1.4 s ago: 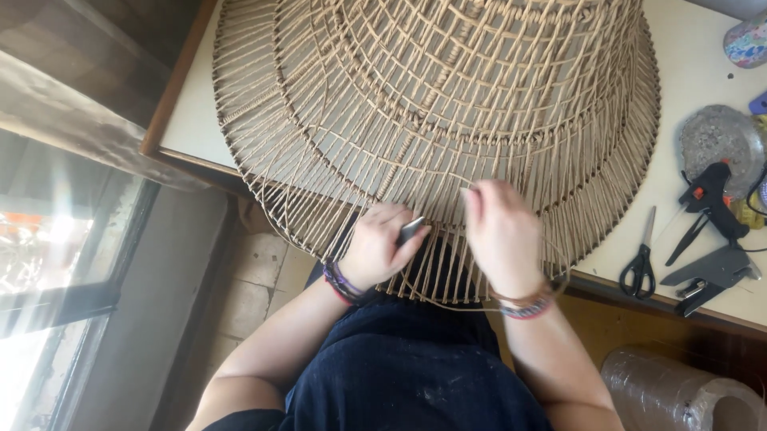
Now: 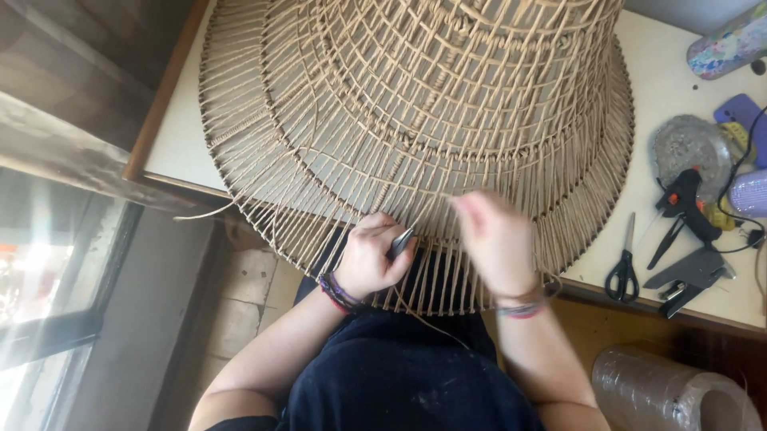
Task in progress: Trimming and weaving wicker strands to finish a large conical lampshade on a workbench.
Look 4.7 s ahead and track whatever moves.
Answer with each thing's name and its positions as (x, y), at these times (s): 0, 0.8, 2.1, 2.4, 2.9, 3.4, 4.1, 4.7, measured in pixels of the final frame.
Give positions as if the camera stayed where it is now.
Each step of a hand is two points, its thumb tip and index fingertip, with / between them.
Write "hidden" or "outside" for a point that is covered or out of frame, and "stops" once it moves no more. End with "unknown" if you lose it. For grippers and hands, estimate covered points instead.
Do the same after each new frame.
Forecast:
small pointed metal hand tool: (400, 242) (381, 252) (395, 251) (397, 249) (393, 253) (392, 250) (399, 177) (394, 232)
long tan wicker strand: (448, 198) (490, 175) (446, 196) (455, 199) (440, 193) (440, 195) (454, 199) (445, 200)
left hand: (413, 244)/(403, 246) (399, 251)/(390, 258) (415, 249)/(399, 253) (414, 252)/(407, 249) (412, 254)/(405, 252) (411, 252)/(404, 250) (415, 174)/(405, 173) (406, 231)/(400, 225)
right hand: (451, 199)/(455, 210) (512, 196)/(565, 169) (453, 202)/(459, 208) (505, 210)/(510, 217) (452, 214)/(462, 215) (439, 205)/(450, 212) (464, 212)/(477, 218) (462, 195)/(469, 216)

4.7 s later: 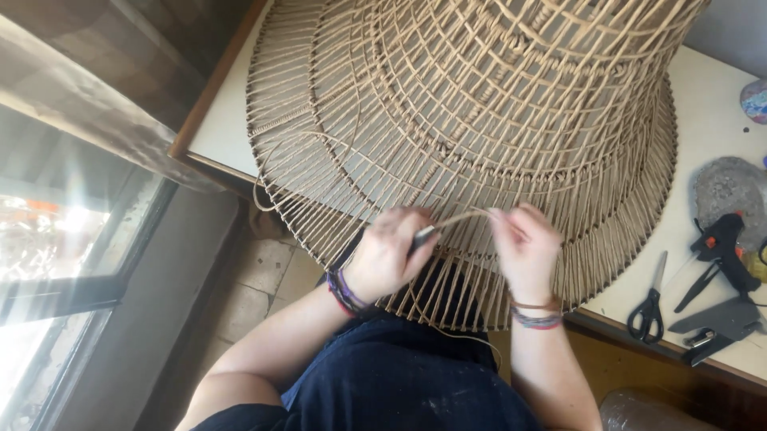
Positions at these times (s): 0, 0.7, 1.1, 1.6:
long tan wicker strand: (477, 212) (519, 218) (515, 218) (489, 218)
left hand: (434, 237)/(429, 231) (428, 250)/(422, 238) (424, 250)/(426, 232) (423, 247)/(417, 244)
right hand: (494, 210)/(498, 232) (583, 236)/(577, 242) (573, 239)/(575, 246) (512, 234)/(514, 233)

